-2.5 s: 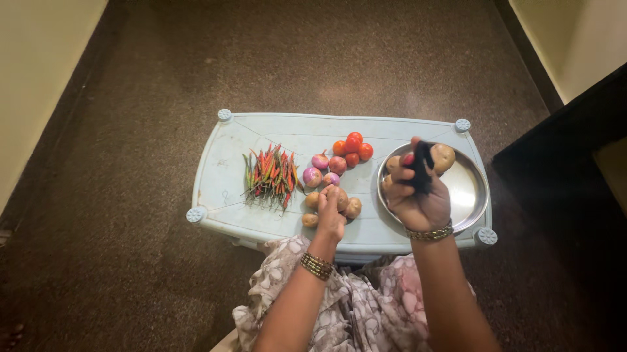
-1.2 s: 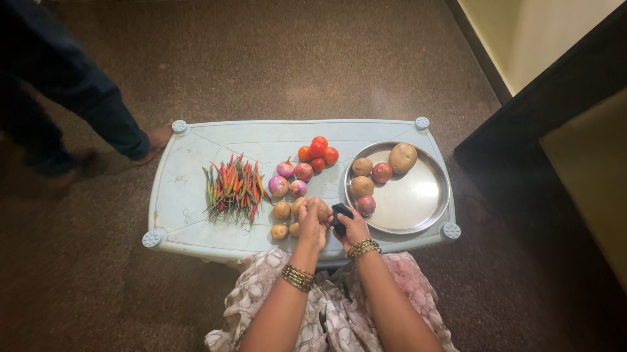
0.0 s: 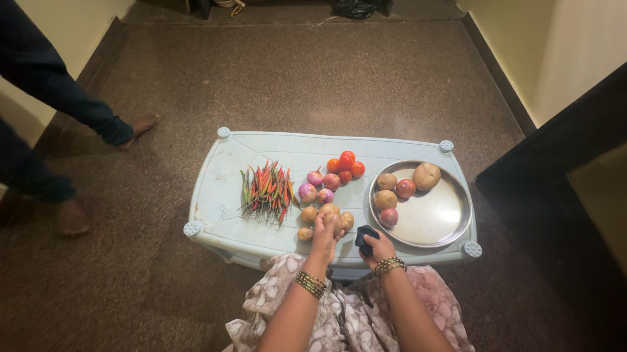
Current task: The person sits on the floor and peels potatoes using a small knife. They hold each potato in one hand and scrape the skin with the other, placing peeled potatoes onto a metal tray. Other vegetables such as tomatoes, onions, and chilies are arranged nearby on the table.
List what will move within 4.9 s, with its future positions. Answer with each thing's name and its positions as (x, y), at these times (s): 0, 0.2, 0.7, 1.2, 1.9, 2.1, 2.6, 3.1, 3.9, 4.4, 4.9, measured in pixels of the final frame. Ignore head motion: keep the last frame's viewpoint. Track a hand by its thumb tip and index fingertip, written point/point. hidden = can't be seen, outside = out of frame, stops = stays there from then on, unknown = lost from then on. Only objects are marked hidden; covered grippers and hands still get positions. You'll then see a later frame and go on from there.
brown potato: (330, 214) (330, 214) (347, 208) (355, 208) (366, 209) (366, 209) (367, 209) (369, 209) (345, 198) (356, 204) (355, 205)
small black scraper: (365, 239) (363, 230) (379, 198) (347, 197) (374, 196) (354, 203) (351, 197) (372, 198) (347, 200) (360, 191) (357, 191)
left hand: (334, 216)/(329, 211) (336, 215)/(333, 211) (346, 200)/(346, 198) (330, 187)/(350, 188) (371, 209)/(363, 200) (347, 194)/(344, 193) (341, 190)/(349, 191) (377, 210)/(373, 202) (338, 189)/(345, 188) (348, 192)/(356, 190) (342, 192)/(354, 192)
right hand: (365, 235)/(366, 227) (364, 228)/(364, 220) (382, 198)/(381, 189) (344, 209)/(340, 194) (376, 196)/(369, 192) (359, 204)/(356, 191) (352, 202)/(348, 186) (378, 194)/(369, 194) (349, 206)/(348, 201) (363, 194)/(361, 189) (360, 195)/(357, 190)

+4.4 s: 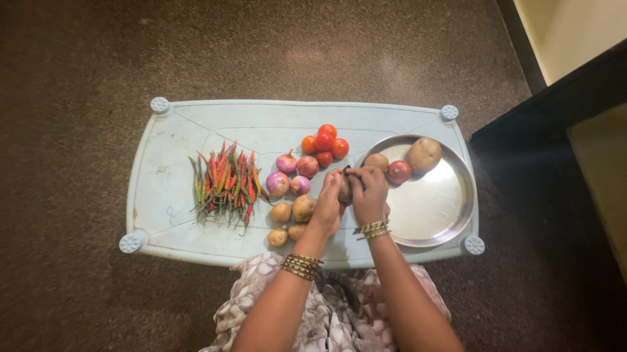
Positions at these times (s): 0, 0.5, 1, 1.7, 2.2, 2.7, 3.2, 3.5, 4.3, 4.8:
brown potato: (344, 189) (342, 190) (330, 180) (340, 187) (328, 188) (329, 188) (335, 185) (331, 190) (344, 190) (325, 177)
small black scraper: (349, 174) (345, 174) (326, 192) (350, 179) (332, 183) (331, 181) (348, 179) (336, 181) (351, 175) (324, 188)
left hand: (334, 175)/(344, 171) (327, 175)/(341, 172) (297, 168)/(328, 166) (336, 178)/(336, 170) (321, 175)/(326, 166) (319, 172)/(327, 165) (322, 174)/(331, 169) (320, 174)/(326, 167) (342, 182)/(343, 176) (312, 170)/(320, 163)
right hand: (352, 178)/(351, 172) (349, 179)/(346, 173) (329, 201)/(325, 194) (354, 176)/(353, 176) (339, 189)/(336, 183) (339, 191)/(336, 181) (351, 179)/(352, 178) (342, 185)/(340, 179) (359, 180)/(354, 171) (334, 197)/(328, 190)

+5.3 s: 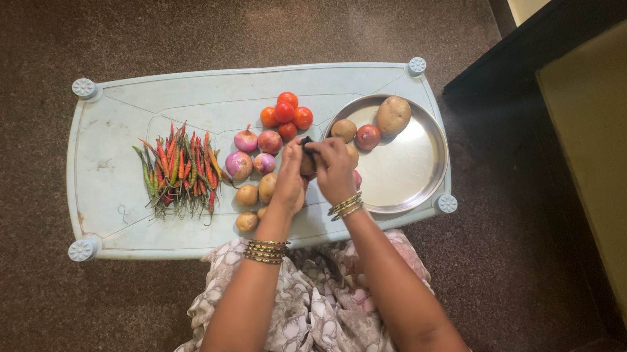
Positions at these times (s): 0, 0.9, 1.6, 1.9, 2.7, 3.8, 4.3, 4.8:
brown potato: (307, 163) (297, 155) (307, 157) (315, 161) (298, 153) (292, 151) (318, 163) (302, 157)
small black scraper: (309, 148) (309, 160) (317, 148) (326, 146) (297, 167) (300, 164) (330, 148) (303, 160)
left hand: (293, 149)/(301, 143) (293, 149)/(289, 141) (308, 153)/(306, 143) (311, 153)/(314, 146) (284, 147)/(292, 139) (273, 148)/(297, 143) (309, 153)/(318, 148) (290, 150)/(301, 143)
right hand: (317, 157)/(310, 147) (311, 166)/(312, 158) (325, 153)/(322, 144) (332, 151)/(327, 144) (303, 176)/(296, 168) (306, 171)/(302, 165) (333, 153)/(329, 143) (309, 169)/(304, 159)

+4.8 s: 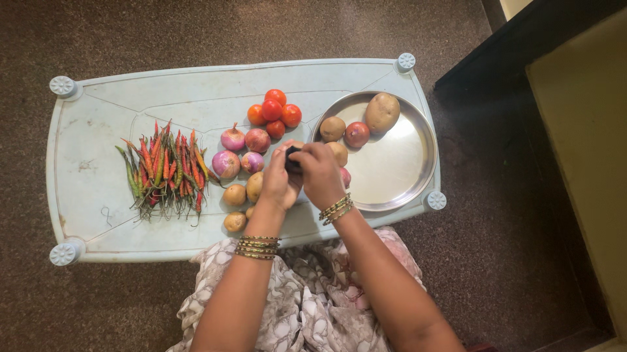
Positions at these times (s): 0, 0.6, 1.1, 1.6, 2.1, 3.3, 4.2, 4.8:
small black scraper: (293, 158) (289, 159) (301, 148) (304, 156) (286, 162) (300, 147) (285, 158) (307, 146)
left hand: (281, 147)/(291, 140) (271, 144)/(295, 140) (285, 152)/(298, 148) (276, 150)/(282, 140) (269, 145)/(280, 137) (279, 149)/(298, 142) (262, 147)/(283, 139) (296, 153)/(298, 144)
right hand: (299, 167)/(294, 157) (294, 171)/(287, 161) (308, 154)/(303, 147) (308, 159)/(306, 150) (294, 172)/(285, 167) (309, 152)/(303, 144) (291, 170)/(284, 164) (309, 147)/(309, 142)

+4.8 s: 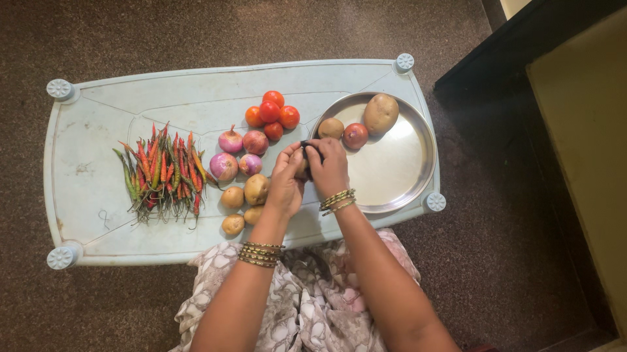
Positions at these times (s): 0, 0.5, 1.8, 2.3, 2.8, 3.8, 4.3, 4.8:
brown potato: (301, 163) (296, 160) (276, 168) (296, 163) (299, 168) (306, 169) (310, 170) (284, 155)
small black scraper: (307, 148) (309, 147) (301, 204) (318, 163) (302, 154) (293, 167) (312, 151) (281, 163)
left hand: (295, 155)/(298, 145) (310, 164)/(296, 144) (271, 158)/(271, 152) (297, 160)/(291, 146) (292, 153)/(296, 147) (280, 150)/(290, 145) (315, 166)/(301, 151) (266, 150)/(280, 145)
right hand: (309, 148)/(309, 143) (314, 151)/(311, 142) (301, 199)/(299, 194) (324, 154)/(321, 149) (300, 158)/(301, 146) (296, 163)/(292, 153) (322, 143)/(312, 146) (282, 171)/(280, 163)

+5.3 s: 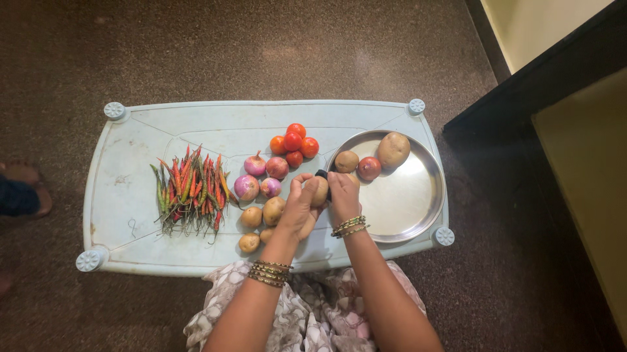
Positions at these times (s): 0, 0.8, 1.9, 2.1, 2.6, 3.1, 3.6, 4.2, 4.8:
brown potato: (316, 191) (293, 179) (296, 187) (296, 186) (324, 200) (300, 184) (313, 192) (302, 185) (299, 177)
small black scraper: (323, 179) (295, 188) (307, 187) (307, 187) (323, 179) (300, 191) (312, 175) (315, 181) (299, 186)
left hand: (312, 181)/(310, 176) (280, 173)/(300, 171) (289, 172)/(295, 172) (289, 173)/(293, 171) (333, 198)/(319, 180) (285, 173)/(298, 172) (311, 177)/(315, 173) (290, 177)/(298, 168) (290, 171)/(294, 163)
right hand: (331, 175)/(325, 177) (299, 198)/(299, 189) (308, 188)/(310, 183) (309, 188)/(310, 183) (329, 177)/(324, 174) (306, 194)/(302, 186) (320, 182)/(317, 176) (318, 181)/(318, 175) (304, 192)/(301, 186)

